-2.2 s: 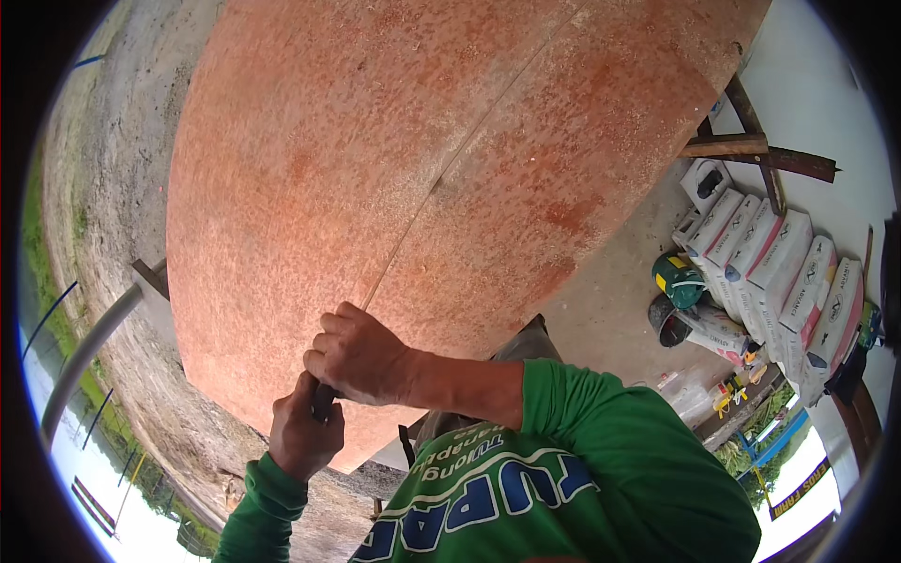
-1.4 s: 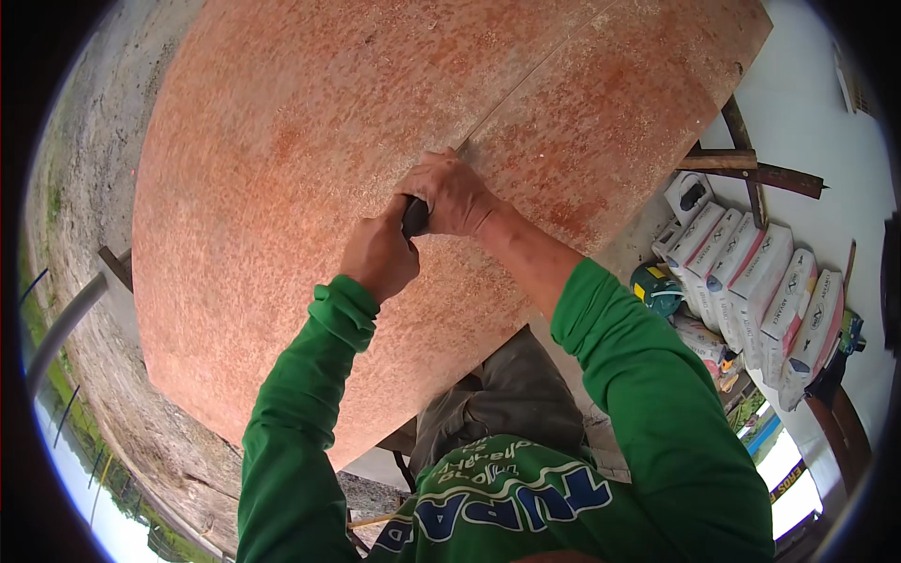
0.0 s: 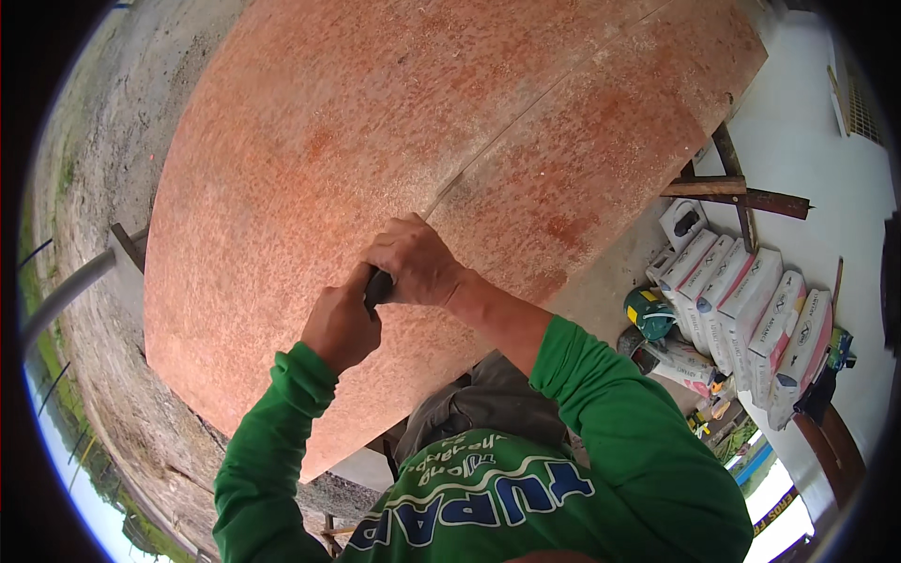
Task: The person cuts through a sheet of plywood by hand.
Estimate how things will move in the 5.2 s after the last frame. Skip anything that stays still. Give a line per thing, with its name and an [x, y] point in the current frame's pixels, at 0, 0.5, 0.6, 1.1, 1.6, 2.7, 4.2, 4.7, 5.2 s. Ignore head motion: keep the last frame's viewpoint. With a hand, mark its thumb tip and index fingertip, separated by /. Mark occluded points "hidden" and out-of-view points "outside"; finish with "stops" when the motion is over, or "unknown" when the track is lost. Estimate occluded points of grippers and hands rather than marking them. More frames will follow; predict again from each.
hand saw with black handle: [380, 281] [422, 208] [389, 259] [426, 209] [403, 228] [367, 298] [407, 240] [419, 218] [366, 289]
left hand: [369, 304]/[371, 269] [402, 232]/[406, 202] [374, 279]/[377, 248] [406, 244]/[410, 214] [388, 245]/[390, 219] [324, 392]/[320, 367] [393, 259]/[399, 232] [393, 243]/[398, 218] [353, 309]/[359, 282]
right hand: [371, 284]/[374, 263] [399, 232]/[399, 209] [376, 267]/[375, 243] [404, 236]/[405, 215] [388, 227]/[391, 212] [318, 366]/[325, 359] [398, 247]/[397, 226] [399, 232]/[400, 213] [359, 298]/[358, 272]

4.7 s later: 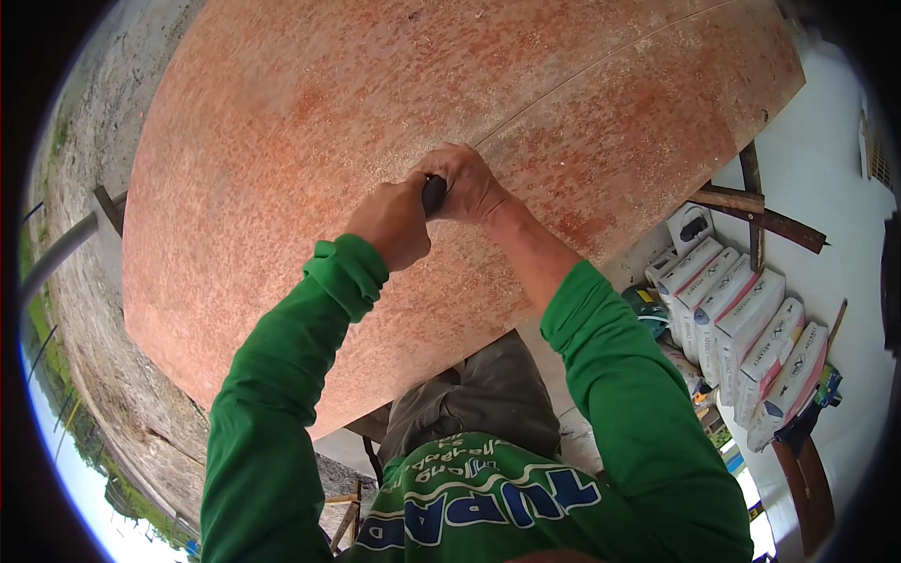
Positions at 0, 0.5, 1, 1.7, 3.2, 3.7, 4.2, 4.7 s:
hand saw with black handle: [434, 193] [369, 263] [357, 282] [359, 266] [402, 230] stops
left hand: [401, 214]/[410, 189] [351, 280]/[361, 253] [288, 385]/[291, 352] [353, 279]/[360, 256] [342, 336]/[321, 322] [332, 330]/[317, 317] [401, 379]/[385, 365] [364, 370]/[348, 352]
right hand: [408, 204]/[413, 183] [358, 269]/[360, 242] [296, 355]/[298, 333] [359, 273]/[364, 250] [574, 369]/[592, 348] [495, 301]/[507, 258] [591, 331]/[600, 321] [558, 282]/[568, 260]

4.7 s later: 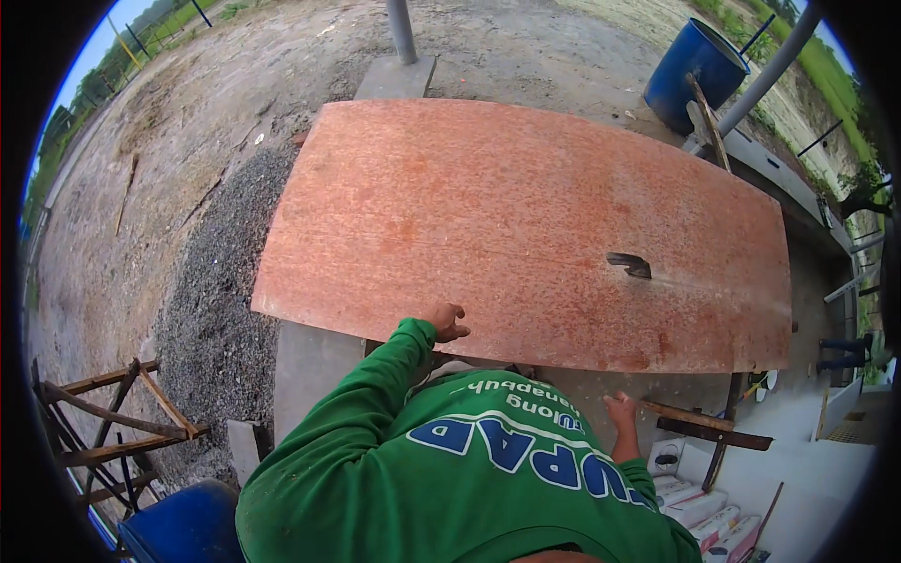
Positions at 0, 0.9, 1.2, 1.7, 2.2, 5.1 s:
reddish plywood sheet: [549, 232] [549, 232] [549, 232] [549, 232] [608, 239] [557, 286]
left hand: [466, 329]/[457, 312] [404, 324]/[398, 311] [390, 311]/[389, 301] [382, 326]/[377, 313] [309, 284]/[294, 280] [265, 246]/[247, 238]
right hand: [603, 395]/[612, 389] [533, 405]/[544, 400] [509, 434]/[516, 435] [524, 436]/[534, 436] [504, 381]/[521, 371] [592, 376]/[591, 396]

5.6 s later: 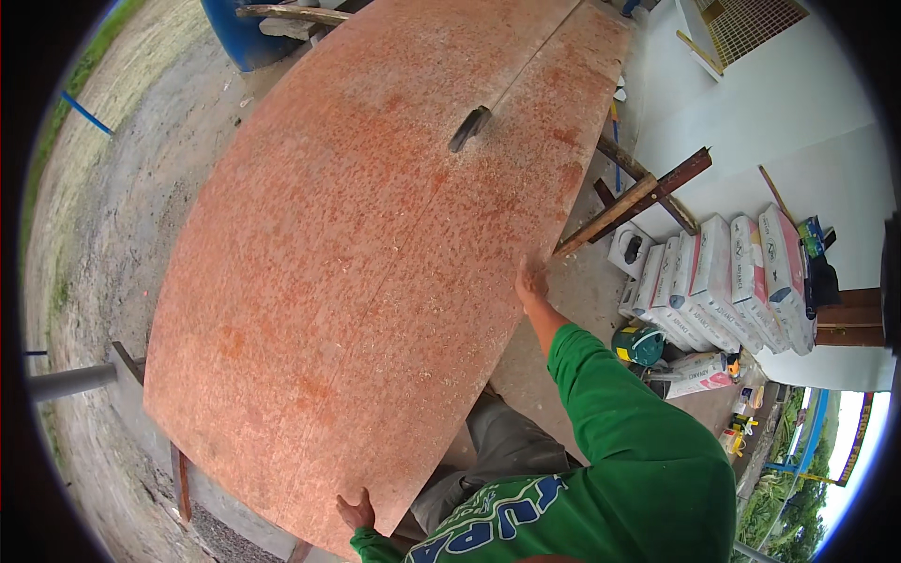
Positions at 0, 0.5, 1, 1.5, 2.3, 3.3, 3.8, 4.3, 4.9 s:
reddish plywood sheet: [394, 197] [373, 223] stops
left hand: [364, 485]/[336, 492] [411, 475]/[393, 470] [436, 452]/[421, 450] [446, 476]/[440, 469] [484, 461]/[492, 460] [455, 184]/[423, 171] [454, 149]/[430, 157] [462, 142]/[453, 152] [438, 198]/[413, 170]
right hand: [520, 255]/[540, 258] [534, 394]/[541, 373] [537, 402]/[541, 394] [531, 384]/[537, 381] [539, 198]/[546, 169] [522, 195]/[532, 151] [523, 190]/[535, 146] [527, 191]/[540, 144] [422, 199]/[405, 136]

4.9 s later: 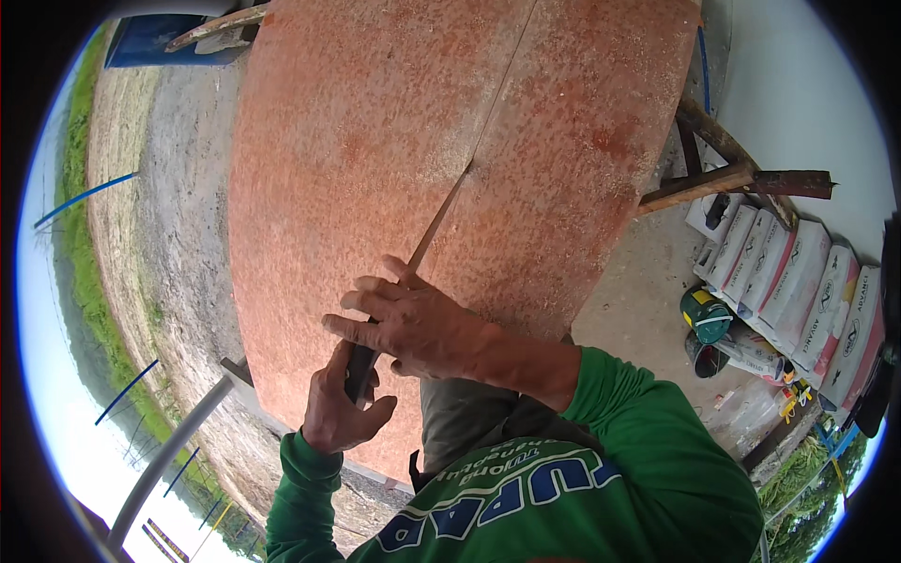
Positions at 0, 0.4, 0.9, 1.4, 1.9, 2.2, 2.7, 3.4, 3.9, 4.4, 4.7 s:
hand saw with black handle: [394, 298] [435, 219] [414, 277] [418, 267] [424, 235] [420, 255] [401, 299] [415, 279] [400, 301] [391, 311] [423, 225]
left hand: [395, 386]/[371, 340] [440, 245]/[433, 227] [399, 368]/[385, 343] [406, 358]/[389, 320] [433, 261]/[422, 236] [392, 344]/[384, 312] [388, 383]/[375, 352] [399, 353]/[390, 328] [388, 381]/[375, 353] [410, 335]/[394, 301] [415, 260]/[415, 232]
right hand: [397, 343]/[349, 303] [431, 223]/[428, 214] [377, 340]/[375, 336] [379, 319]/[381, 311] [424, 241]/[421, 226] [377, 317]/[378, 311] [366, 353]/[369, 349] [382, 329]/[385, 324] [368, 354]/[369, 351] [393, 307]/[388, 294] [409, 236]/[411, 226]

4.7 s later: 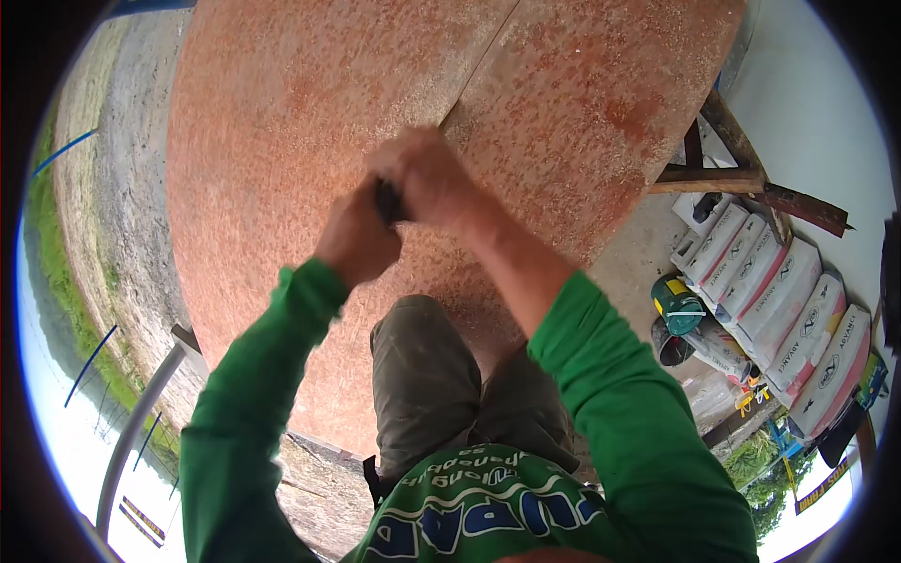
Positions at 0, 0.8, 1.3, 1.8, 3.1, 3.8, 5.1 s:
hand saw with black handle: [389, 198] [397, 206] [422, 165] [381, 240] [421, 150] [387, 216] [375, 271]
left hand: [377, 236]/[378, 202] [398, 233]/[391, 209] [415, 193]/[410, 167] [380, 266]/[374, 234] [418, 180]/[414, 152] [391, 230]/[380, 204] [349, 369]/[336, 339]
right hand: [370, 207]/[373, 195] [388, 211]/[387, 196] [404, 182]/[402, 166] [369, 238]/[369, 229] [403, 163]/[406, 149] [386, 211]/[381, 197] [327, 334]/[331, 328]

